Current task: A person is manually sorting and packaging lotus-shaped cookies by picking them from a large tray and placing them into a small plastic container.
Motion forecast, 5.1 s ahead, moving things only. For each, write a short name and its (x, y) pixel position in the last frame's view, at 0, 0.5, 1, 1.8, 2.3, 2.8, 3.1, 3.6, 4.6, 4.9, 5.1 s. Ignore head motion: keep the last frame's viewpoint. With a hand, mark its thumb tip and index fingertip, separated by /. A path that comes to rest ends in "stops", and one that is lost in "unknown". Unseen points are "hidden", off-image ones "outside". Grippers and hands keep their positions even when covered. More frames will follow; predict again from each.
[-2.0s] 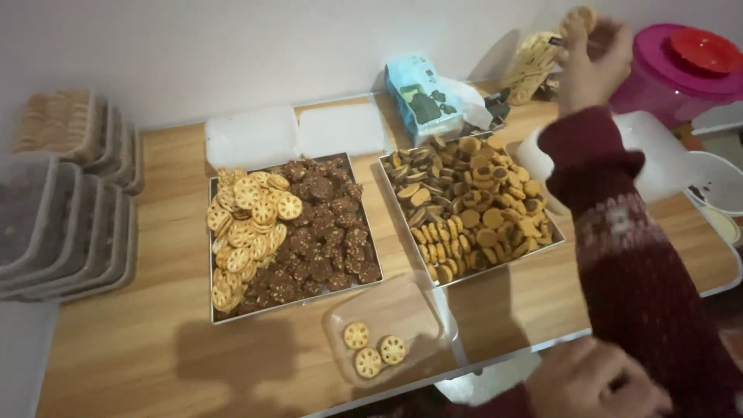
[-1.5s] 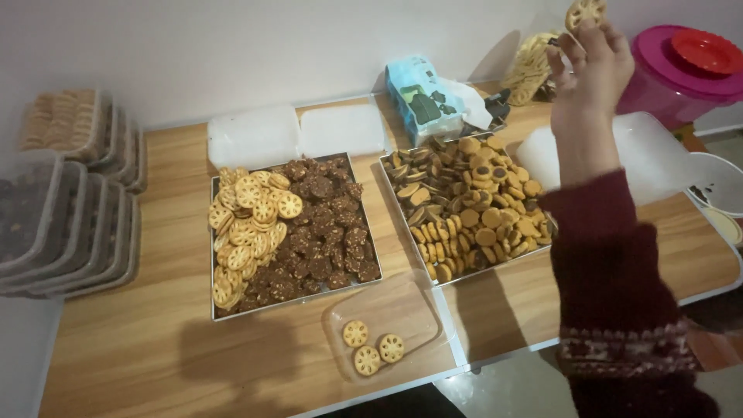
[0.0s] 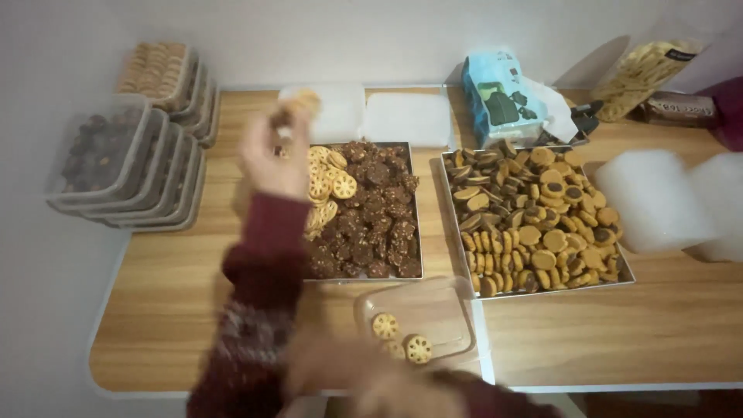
lotus-shaped sandwich cookie: (302, 104) (179, 115) (234, 119) (431, 245) (433, 253) (433, 248) (433, 248) (439, 253) (436, 258) stops
left hand: (312, 115)/(301, 110) (186, 120)/(168, 117) (241, 136)/(216, 123) (428, 261)/(425, 225) (427, 271)/(433, 236) (426, 262)/(424, 222) (425, 261)/(424, 229) (429, 257)/(433, 251) (434, 269)/(434, 242) stops

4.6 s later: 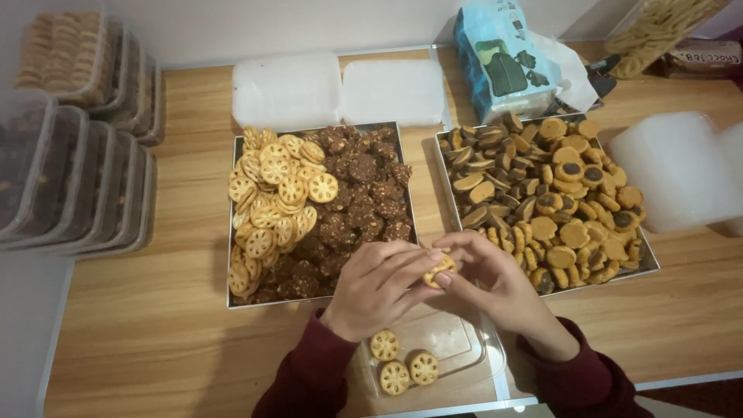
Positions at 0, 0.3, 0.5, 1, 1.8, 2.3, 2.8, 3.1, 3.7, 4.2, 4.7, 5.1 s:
lotus-shaped sandwich cookie: (439, 271) (437, 275) (436, 273) (418, 317) (414, 336) stops
left hand: (436, 283)/(435, 254) (438, 286)/(436, 260) (435, 285)/(432, 259) (396, 259)/(395, 232) (373, 244)/(381, 229) (369, 242)/(376, 226) (369, 242)/(377, 229) (369, 241)/(376, 228) (400, 253)/(389, 249) (416, 276)/(396, 266) (337, 225)/(335, 223) (194, 218)/(191, 208)
right hand: (437, 280)/(432, 240) (436, 282)/(429, 250) (439, 277)/(431, 252) (424, 317)/(413, 307) (406, 334)/(395, 328) (406, 333)/(396, 324) (405, 333)/(395, 327) (405, 332)/(396, 321) (437, 297)/(432, 311) (450, 276)/(433, 250) (432, 273)/(446, 215) (430, 275)/(445, 216)

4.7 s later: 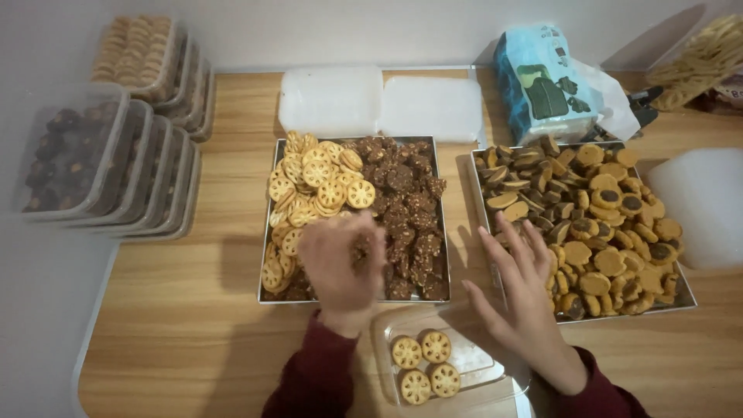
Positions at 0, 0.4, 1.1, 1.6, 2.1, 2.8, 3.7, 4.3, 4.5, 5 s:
lotus-shaped sandwich cookie: (303, 215) (303, 215) (303, 215) (283, 214) (270, 213) (292, 223) (269, 275) (272, 276) (273, 276) (287, 258)
left hand: (377, 230)/(373, 228) (240, 212)/(238, 202) (295, 214)/(294, 210) (266, 213)/(274, 216) (255, 211)/(264, 207) (278, 220)/(285, 211) (265, 260)/(269, 256) (274, 275)/(272, 256) (276, 275)/(269, 257) (288, 244)/(289, 234)
right hand: (463, 286)/(482, 229) (460, 288)/(482, 230) (462, 286)/(474, 234) (462, 287)/(473, 238) (462, 286)/(469, 241) (455, 291)/(448, 259) (455, 293)/(445, 267) stops

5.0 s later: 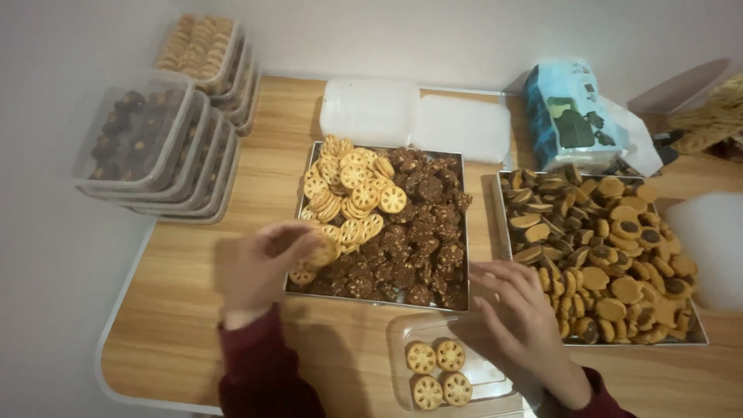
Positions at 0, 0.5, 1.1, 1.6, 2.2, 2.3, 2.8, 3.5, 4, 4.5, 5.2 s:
lotus-shaped sandwich cookie: (320, 250) (469, 272) (482, 284) (479, 283) (478, 283) (477, 283) (482, 286) (483, 292) (482, 297) stops
left hand: (321, 238)/(321, 229) (473, 265)/(464, 260) (474, 276)/(477, 272) (468, 279)/(473, 265) (468, 282)/(474, 268) (468, 281)/(473, 267) (480, 298)/(482, 275) (480, 304)/(484, 285) (476, 305)/(479, 287) stops
right hand: (475, 304)/(468, 276) (473, 315)/(499, 261) (478, 306)/(496, 272) (479, 304)/(495, 270) (480, 304)/(489, 269) (480, 306)/(487, 269) (487, 304)/(498, 264) (488, 308)/(491, 280) (490, 308)/(490, 287) (489, 313)/(495, 286) (477, 323)/(491, 284)

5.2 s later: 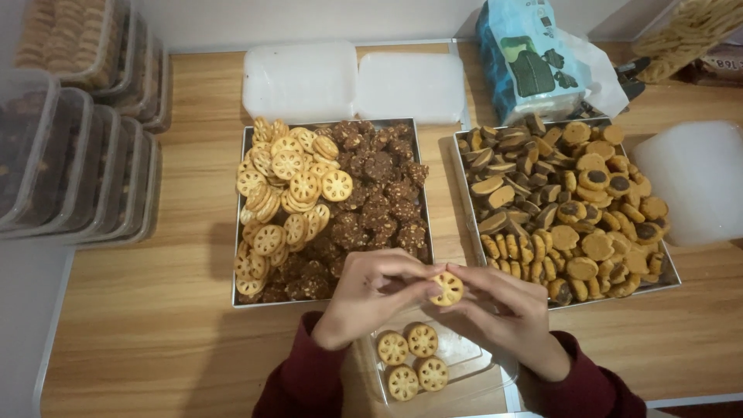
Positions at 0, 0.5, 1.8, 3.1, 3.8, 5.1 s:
lotus-shaped sandwich cookie: (445, 289) (445, 291) (450, 271) (451, 279) (450, 271) (449, 278)
left hand: (438, 293)/(440, 280) (439, 295)/(442, 281) (445, 289)/(441, 245) (445, 293)/(445, 262) (449, 295)/(441, 285) (452, 286)/(440, 271)
right hand: (445, 311)/(454, 269) (443, 312)/(452, 272) (459, 282)/(465, 243) (459, 289)/(457, 271) (455, 286)/(452, 271) (457, 289)/(457, 274)

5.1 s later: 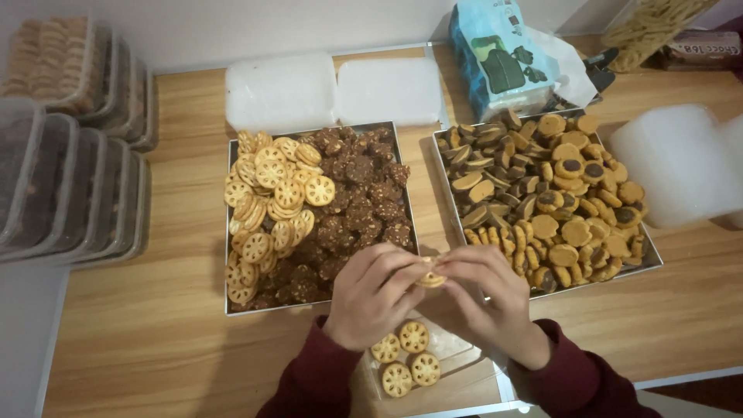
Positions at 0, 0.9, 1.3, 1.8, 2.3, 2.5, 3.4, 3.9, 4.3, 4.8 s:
left hand: (436, 281)/(422, 267) (431, 290)/(426, 264) (432, 286)/(423, 272) (438, 292)/(427, 280) (424, 282)/(423, 266) (386, 262)/(414, 263) (363, 258)/(384, 264) (361, 249)/(377, 257) (396, 267)/(403, 246) (413, 282)/(421, 248)
right hand: (440, 283)/(439, 269) (443, 286)/(436, 264) (444, 283)/(442, 271) (452, 279)/(441, 257) (447, 268)/(439, 248) (447, 262)/(441, 243) (435, 273)/(426, 252) (436, 272)/(427, 252) (436, 281)/(431, 252) (435, 284)/(427, 261)

